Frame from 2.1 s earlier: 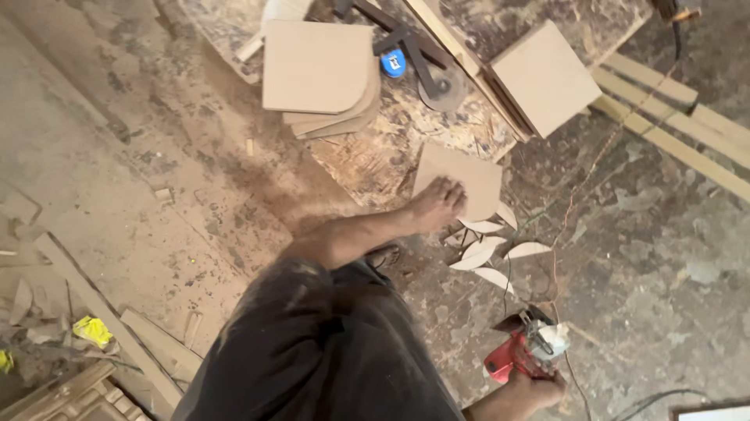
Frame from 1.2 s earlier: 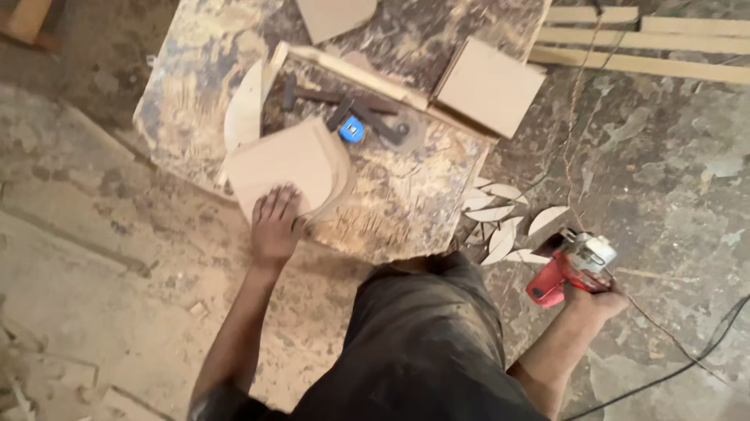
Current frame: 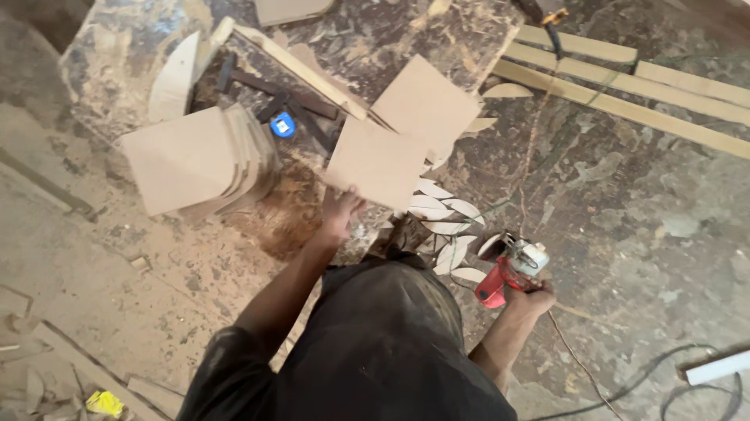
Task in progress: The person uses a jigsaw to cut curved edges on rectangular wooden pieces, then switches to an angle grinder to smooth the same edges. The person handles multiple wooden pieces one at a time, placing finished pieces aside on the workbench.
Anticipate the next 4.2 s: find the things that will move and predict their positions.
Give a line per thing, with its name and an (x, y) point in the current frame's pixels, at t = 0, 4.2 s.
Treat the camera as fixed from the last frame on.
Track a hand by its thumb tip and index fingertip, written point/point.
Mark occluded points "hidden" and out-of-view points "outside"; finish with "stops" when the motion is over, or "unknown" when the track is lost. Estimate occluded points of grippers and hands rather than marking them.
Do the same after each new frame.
red handheld power saw: (511, 268) (409, 310)
square MDF board: (376, 163) (371, 244)
left hand: (354, 187)/(344, 176) (386, 235)/(382, 210)
right hand: (548, 272)/(546, 259) (408, 338)/(412, 334)

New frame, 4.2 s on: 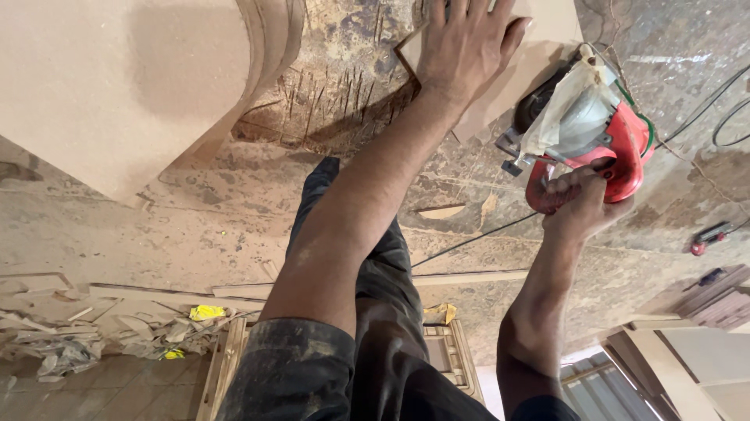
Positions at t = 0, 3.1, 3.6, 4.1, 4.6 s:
red handheld power saw: (582, 131) (564, 157) (566, 154) (567, 155) (577, 155)
square MDF board: (498, 47) hidden (488, 66) (484, 72) (479, 77)
right hand: (593, 170)/(598, 163) (572, 197)/(567, 198) (572, 197)/(578, 186) (576, 198)/(581, 190) (589, 191)/(592, 185)

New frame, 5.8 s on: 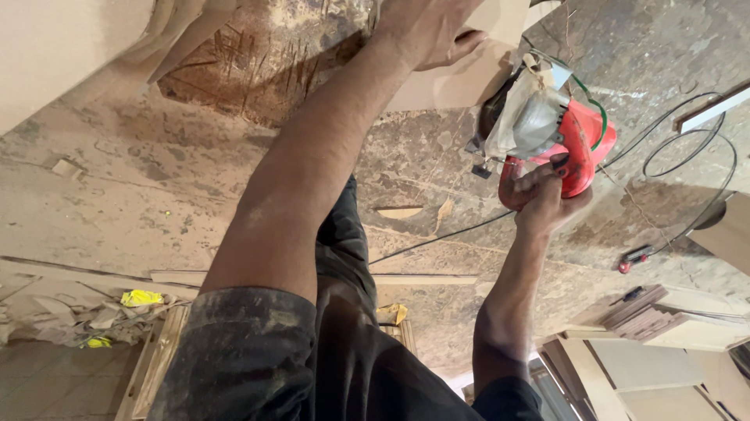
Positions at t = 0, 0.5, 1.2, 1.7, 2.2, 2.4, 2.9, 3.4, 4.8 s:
red handheld power saw: (544, 129) (550, 111) (581, 160) (561, 201) (569, 162) (581, 146) (684, 39) outside (604, 107)
square MDF board: hidden hidden (406, 34) (388, 56) outside outside outside outside outside
square MDF board: hidden hidden hidden outside outside outside outside outside (427, 7)
right hand: (550, 170)/(557, 157) (557, 154)/(561, 144) (614, 179)/(604, 187) (607, 210)/(598, 203) (628, 172)/(626, 137) (641, 162)/(641, 124) outside/(745, 54) outside (646, 123)/(640, 129)

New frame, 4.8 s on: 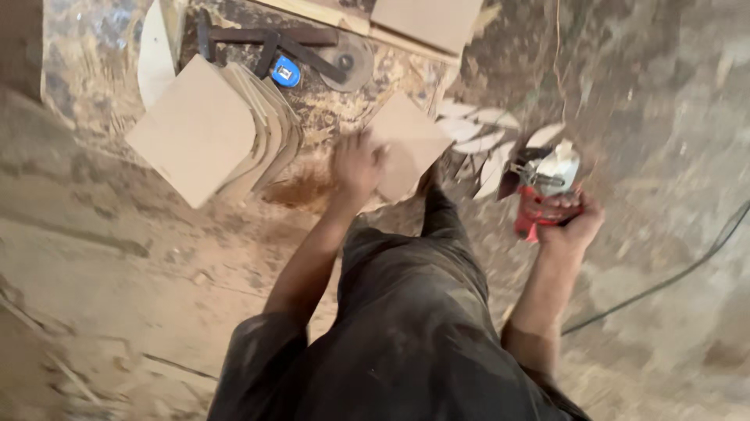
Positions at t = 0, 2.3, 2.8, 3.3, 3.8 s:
red handheld power saw: (544, 185) (490, 204) (489, 202) (488, 194) (501, 176)
square MDF board: (396, 145) (433, 172) (430, 166) (427, 160) (424, 151)
left hand: (385, 150)/(369, 130) (433, 151)/(427, 152) unknown
right hand: (582, 191)/(577, 195) (500, 226)/(508, 221) (501, 227)/(508, 222) (500, 222)/(506, 214) (511, 204)/(515, 197)

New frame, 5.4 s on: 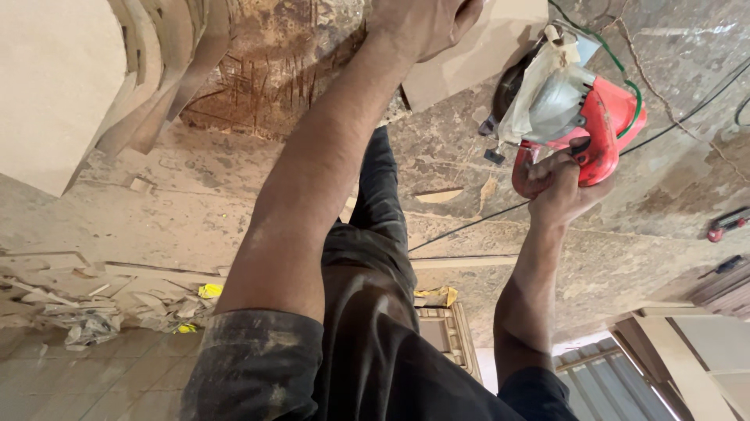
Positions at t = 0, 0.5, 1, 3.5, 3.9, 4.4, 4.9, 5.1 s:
red handheld power saw: (566, 111) (568, 103) (576, 92) (582, 87) (591, 72) (627, 66) (642, 161) (629, 163)
square MDF board: hidden (467, 26) (468, 17) (459, 26) (456, 18) (460, 17) (431, 26) (431, 28)
right hand: (568, 159)/(579, 138) (573, 151)/(583, 136) (585, 142)/(592, 127) (592, 137)/(594, 126) (600, 120)/(602, 108) (647, 103)/(655, 85) (679, 155)/(673, 172) (669, 153)/(661, 164)

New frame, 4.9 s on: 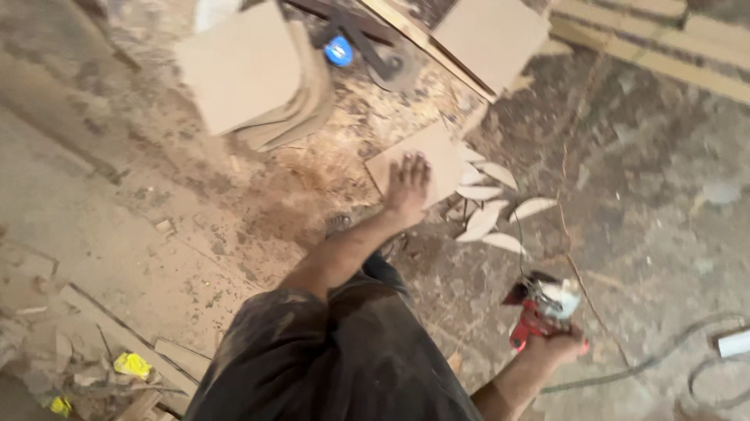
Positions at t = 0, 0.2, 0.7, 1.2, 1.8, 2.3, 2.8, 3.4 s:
red handheld power saw: (543, 310) (534, 309) (528, 263) (527, 263) (534, 285) (519, 304) (511, 291) (504, 289)
square MDF board: (416, 170) (412, 163) (243, 71) (217, 66) stops
square MDF board: (492, 37) (492, 37) (492, 37) (492, 37) (490, 37) (487, 43) (400, 150) (416, 167)
left hand: (425, 210)/(425, 166) (433, 191)/(434, 159) (254, 134)/(259, 106) (251, 130)/(250, 99) (455, 45)/(424, 29) (448, 48)/(447, 54) (388, 188)/(389, 187) (425, 171)/(414, 136)
right hand: (566, 312)/(563, 323) (560, 308)/(555, 315) (566, 271)/(559, 265) (564, 273)/(556, 257) (568, 308)/(564, 300) (559, 333)/(561, 316) (541, 314)/(538, 297) (526, 304)/(521, 310)

